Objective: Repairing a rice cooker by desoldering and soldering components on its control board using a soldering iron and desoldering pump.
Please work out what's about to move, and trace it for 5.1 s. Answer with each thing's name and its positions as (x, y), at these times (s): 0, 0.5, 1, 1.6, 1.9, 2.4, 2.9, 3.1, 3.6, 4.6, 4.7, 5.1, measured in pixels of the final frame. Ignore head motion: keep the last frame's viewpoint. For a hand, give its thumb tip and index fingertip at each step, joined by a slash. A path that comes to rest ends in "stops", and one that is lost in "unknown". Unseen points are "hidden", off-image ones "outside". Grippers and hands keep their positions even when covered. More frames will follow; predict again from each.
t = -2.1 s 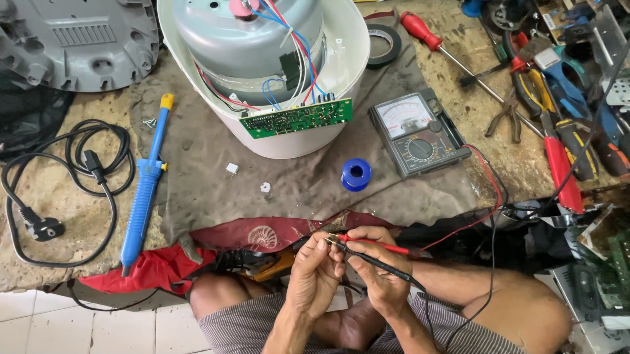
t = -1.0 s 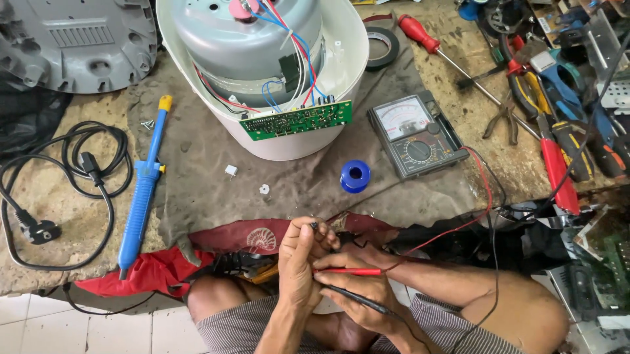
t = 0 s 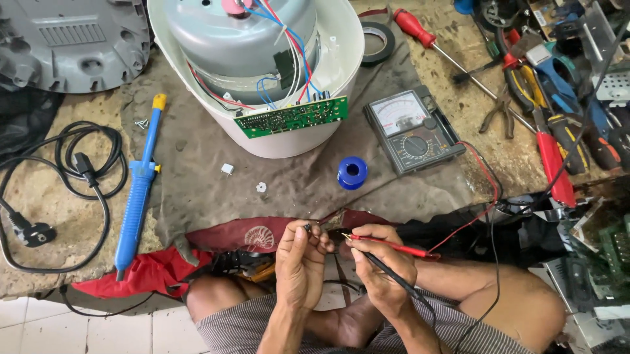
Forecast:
red multimeter probe: (396, 247) (390, 246) (386, 241) (376, 236) (378, 236) (382, 238) stops
black multimeter probe: (388, 271) (385, 270) (387, 264) (379, 258) (381, 257) (382, 262) (377, 264) (380, 264) (379, 263) (378, 257) stops
small black electronic component: (308, 228) (311, 228) (323, 231) (330, 233) stops
left hand: (302, 230)/(308, 228) (306, 231)/(309, 227) (323, 236)/(318, 230) (327, 236)/(330, 232) (328, 238)/(331, 235) (330, 238)/(328, 233) (334, 240)/(328, 235) (333, 240)/(329, 236) (332, 241)/(328, 236) (327, 236)/(329, 236) stops

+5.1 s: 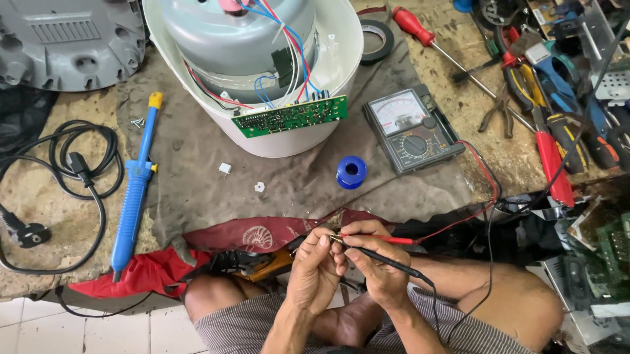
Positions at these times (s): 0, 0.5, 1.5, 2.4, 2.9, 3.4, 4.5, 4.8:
small black electronic component: (330, 237) (332, 238) (293, 239) (215, 174) (213, 125) (245, 136) (267, 126) (272, 121)
green and yellow control circuit board: (291, 116) (291, 116) (291, 116) (291, 116) (274, 96) (297, 91) (301, 100) (304, 96)
left hand: (328, 238)/(330, 238) (331, 242)/(329, 238) (288, 246)/(289, 239) (211, 182)/(211, 168) (206, 128)/(203, 116) (245, 143)/(239, 133) (267, 128)/(258, 122) (272, 124)/(265, 118)
right hand: (350, 251)/(346, 241) (350, 251)/(347, 241) (323, 263)/(318, 253) (311, 119)/(333, 81) (314, 59)/(308, 92) (331, 73)/(331, 41) (332, 94)/(334, 52) (332, 93)/(334, 51)

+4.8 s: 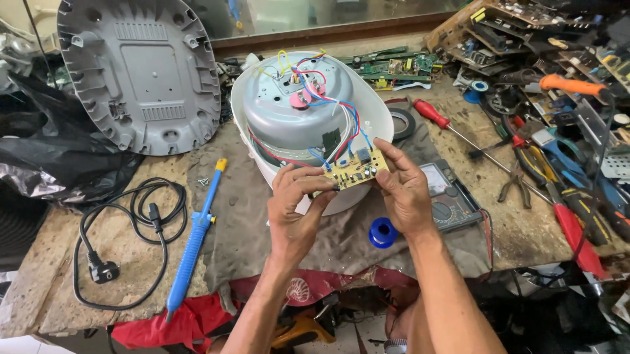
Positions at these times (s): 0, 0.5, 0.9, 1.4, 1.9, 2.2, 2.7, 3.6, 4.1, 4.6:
left hand: (334, 190)/(331, 185) (333, 188)/(330, 180) (330, 187)/(326, 179) (341, 185)/(344, 182) (342, 183)/(345, 183) (341, 186)/(343, 183) (339, 189)/(338, 184) (339, 181)/(345, 184) stops

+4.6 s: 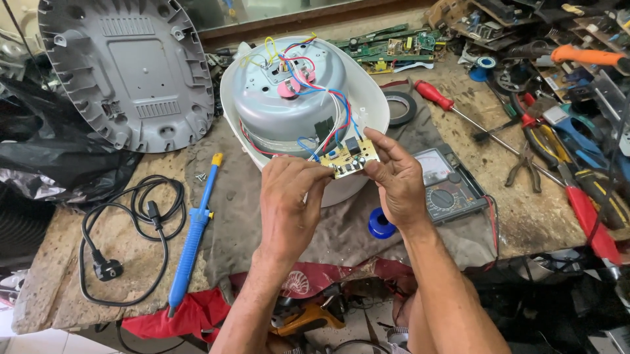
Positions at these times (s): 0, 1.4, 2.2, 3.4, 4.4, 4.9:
right hand: (366, 161)/(369, 130) (363, 164)/(368, 136) (361, 170)/(366, 136) stops

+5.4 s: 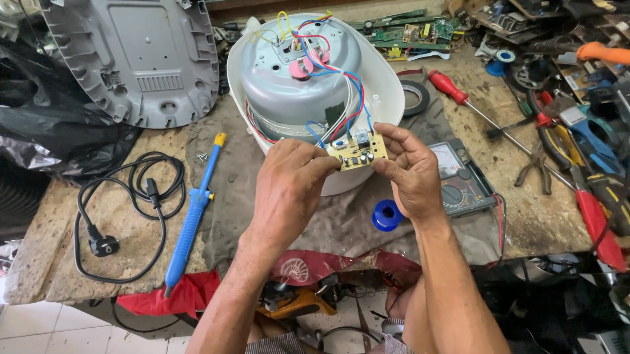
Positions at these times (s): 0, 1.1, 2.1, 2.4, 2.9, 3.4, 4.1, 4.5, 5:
green and yellow control circuit board: (355, 152) (342, 158) (325, 154) (330, 153) (335, 151) (341, 150) stops
orange-handled soldering iron: (600, 53) (600, 53) (600, 53) (600, 53) (600, 53) (600, 53) (600, 53) (600, 53) (614, 55)
left hand: (332, 161)/(338, 166) (334, 163)/(338, 142) (330, 154)/(332, 135) (332, 156)/(333, 136) (334, 150)/(332, 134) (337, 152)/(334, 134) (336, 152)/(333, 135) (337, 151)/(333, 133) (334, 152)/(332, 140)
right hand: (369, 160)/(377, 125) (379, 138)/(382, 155) (334, 137)/(325, 135) (335, 137)/(328, 136) (356, 137)/(357, 117) (385, 236)/(373, 197) (397, 245)/(397, 216) (412, 265)/(409, 270) (617, 53)/(584, 66)

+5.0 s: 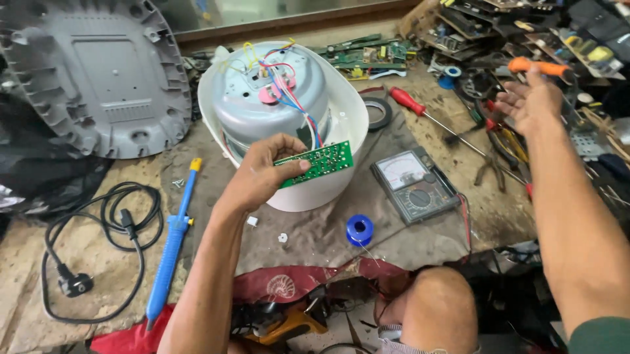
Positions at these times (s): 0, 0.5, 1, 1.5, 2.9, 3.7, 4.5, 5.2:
orange-handled soldering iron: (534, 67) (520, 170) (500, 325) (467, 303) (458, 300) (439, 208) (394, 196) (381, 212)

